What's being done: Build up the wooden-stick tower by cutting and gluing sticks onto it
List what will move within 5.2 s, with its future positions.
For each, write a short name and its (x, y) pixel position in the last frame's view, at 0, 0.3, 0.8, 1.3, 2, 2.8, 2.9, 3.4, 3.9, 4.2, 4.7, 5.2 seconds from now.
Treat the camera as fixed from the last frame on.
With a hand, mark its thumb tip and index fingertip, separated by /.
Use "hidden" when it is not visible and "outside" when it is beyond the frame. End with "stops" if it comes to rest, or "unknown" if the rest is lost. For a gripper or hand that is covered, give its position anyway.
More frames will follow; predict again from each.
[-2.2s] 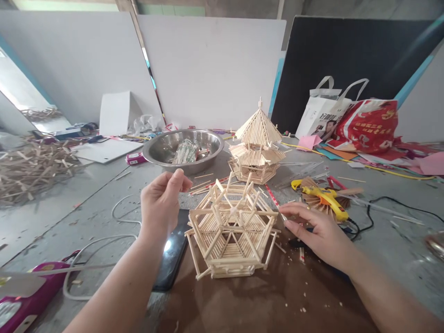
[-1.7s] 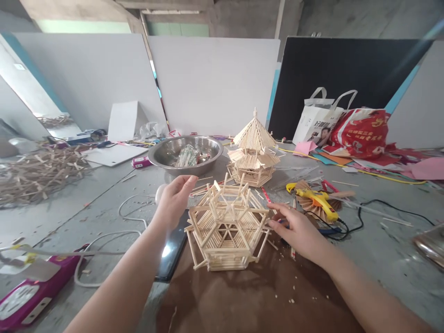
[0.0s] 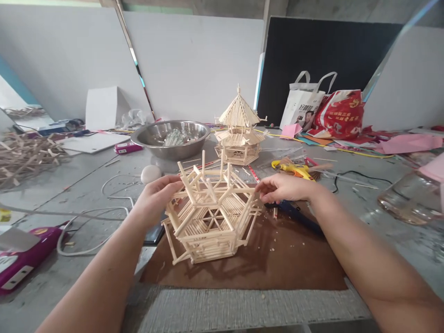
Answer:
unfinished hexagonal wooden-stick tower: (212, 217) (205, 217) (207, 216) (213, 220) (208, 222) (208, 223) (207, 223) (212, 222) (211, 220) (211, 220) (210, 218) (210, 194)
left hand: (184, 182)/(187, 179) (182, 182)/(184, 179) (182, 182)/(185, 179) (186, 180)/(191, 180) (186, 181)/(192, 182) (185, 182)/(191, 182) (184, 182)/(191, 181) (186, 180)/(191, 182) (182, 179)/(188, 178) (184, 181)/(189, 177) (183, 178)/(191, 175) (180, 174)/(185, 167)
right hand: (261, 201)/(253, 195) (259, 209)/(260, 206) (262, 192)/(261, 194) (252, 191)/(241, 191) (235, 208)/(222, 206) (234, 204)/(221, 199) (235, 204)/(221, 199) (250, 191)/(236, 185) (270, 169)/(265, 166) (265, 178)/(261, 176) (252, 214)/(246, 192) (241, 177)/(235, 173)

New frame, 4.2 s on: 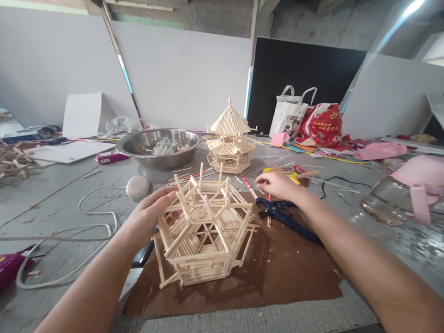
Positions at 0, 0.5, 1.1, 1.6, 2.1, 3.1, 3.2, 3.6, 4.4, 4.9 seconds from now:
unfinished hexagonal wooden-stick tower: (205, 234) (205, 232) (204, 206) (203, 202) stops
red and clear chopstick wrapper: (248, 185) (248, 185) (248, 185) (248, 185) (254, 188) (272, 198) (268, 202) (280, 206) (275, 225) (270, 224)
wooden chopstick: hidden hidden hidden hidden hidden (274, 193) (271, 195) (274, 198) (274, 212) (272, 210)
wooden chopstick: hidden hidden hidden hidden hidden (274, 195) (272, 196) (275, 200) (274, 214) (274, 212)
left hand: (176, 193)/(181, 189) (176, 191)/(185, 186) (172, 187)/(178, 179) (159, 188)/(162, 183) (188, 244)/(196, 234) (251, 264)/(249, 235) (250, 260)/(247, 233) (240, 232)/(241, 236) (251, 235)/(244, 252) (249, 234)/(242, 250)
right hand: (259, 187)/(255, 185) (248, 225)/(241, 203) (235, 187)/(230, 182) (246, 185)/(246, 184) unknown

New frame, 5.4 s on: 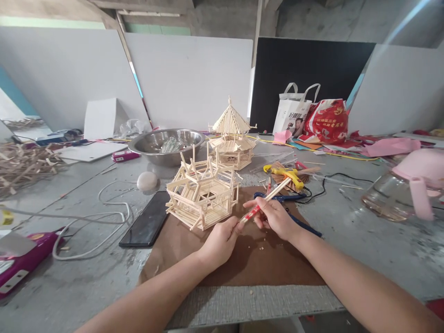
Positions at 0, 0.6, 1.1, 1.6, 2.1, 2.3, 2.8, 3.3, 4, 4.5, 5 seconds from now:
red and clear chopstick wrapper: (252, 213) (261, 207) (261, 214) (306, 322) (299, 303) (299, 303) (293, 307) (268, 296) (275, 286) (264, 272) (263, 269)
wooden chopstick: (265, 201) (271, 199) (301, 185) (296, 180) (260, 218) (258, 214) (257, 208) (259, 207) (257, 204) (244, 192) (243, 192)
wooden chopstick: (266, 203) (271, 200) (301, 187) (294, 176) (268, 226) (267, 227) (266, 219) (265, 225) (260, 209) (265, 181) (261, 191)
left hand: (242, 222)/(238, 236) (244, 222)/(247, 229) (254, 242)/(258, 253) (266, 313)/(277, 319) unknown
right hand: (256, 198)/(241, 208) (296, 170)/(287, 178) (340, 170)/(327, 173) (333, 164)/(319, 173) (275, 181)/(272, 191) (274, 183)/(270, 192) (277, 180)/(274, 188) (273, 183)/(271, 191) (279, 179)/(271, 185) (288, 176)/(286, 176) (249, 224)/(246, 216)

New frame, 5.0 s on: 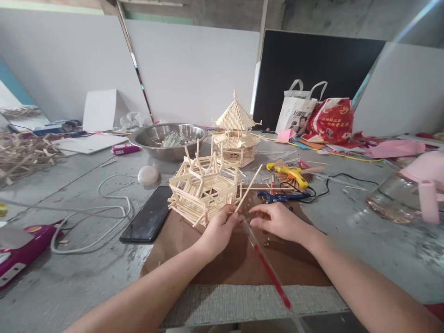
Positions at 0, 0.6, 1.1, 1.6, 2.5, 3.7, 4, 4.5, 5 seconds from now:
red and clear chopstick wrapper: (269, 269) (299, 308) (280, 317) (280, 317) (280, 317) hidden hidden hidden hidden
wooden chopstick: (248, 190) (248, 189) (257, 191) (259, 190) (254, 194) (252, 193) (254, 191) (262, 197) (244, 179)
left hand: (240, 212)/(241, 217) (241, 212)/(242, 216) (245, 214)/(246, 219) (239, 217)/(242, 216) (241, 215)/(240, 224) (234, 209)/(235, 219) (235, 209)/(235, 221) (240, 217)/(240, 223) (188, 181)/(191, 178)
right hand: (253, 222)/(249, 214) (274, 295)/(268, 297) (247, 218)/(248, 214) (256, 223)/(260, 238) (291, 188)/(292, 190) (292, 182)/(294, 186) (281, 215)/(288, 212) (278, 190)/(279, 173) (266, 183)/(259, 183)

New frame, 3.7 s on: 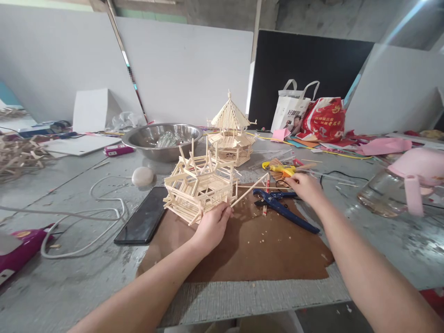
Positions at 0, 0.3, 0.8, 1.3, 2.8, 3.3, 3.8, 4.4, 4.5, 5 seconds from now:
wooden chopstick: (248, 191) (249, 190) (258, 195) (239, 178) (214, 173) (211, 174) stops
left hand: (230, 208)/(231, 218) (231, 208)/(232, 220) (236, 215)/(236, 221) (183, 181)/(186, 179) (182, 187)/(197, 180) stops
right hand: (286, 181)/(289, 184) (276, 213)/(283, 209) (272, 188)/(273, 171) (261, 182)/(254, 181) (236, 169)/(231, 170) (224, 171)/(221, 174) (223, 171)/(220, 175) (216, 174)/(217, 177) stops

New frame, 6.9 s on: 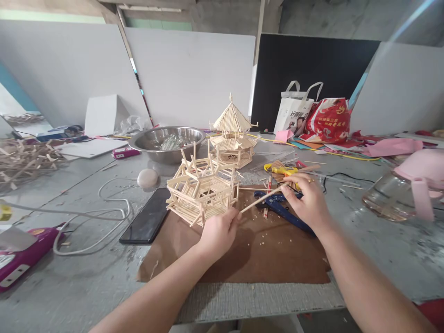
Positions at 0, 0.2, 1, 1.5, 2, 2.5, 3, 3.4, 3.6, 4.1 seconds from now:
dark blue cutting pliers: (281, 205) (279, 201) (276, 200) (265, 209) (258, 214) (257, 216) (261, 211) (271, 199) (272, 201) (268, 200)
wooden chopstick: (262, 199) (253, 189) (253, 177) (261, 177) (274, 186) (271, 187) (271, 185) (266, 179) (269, 181) (305, 227)
left hand: (236, 216)/(237, 226) (233, 209)/(231, 222) (234, 206)/(235, 217) (236, 208)/(238, 219) (245, 214)/(239, 230) (246, 214)/(241, 234) (244, 212)/(241, 229) (241, 210)/(240, 225) (241, 211)/(239, 227) (250, 229)/(255, 233)
right hand: (283, 188)/(281, 180) (275, 210)/(277, 187) (284, 208)/(277, 193) (268, 217)/(260, 204) (263, 223)/(256, 208) (261, 224)/(256, 212) (264, 216)/(260, 198) (275, 201)/(262, 187) (279, 201)/(264, 189) (270, 207)/(257, 189)

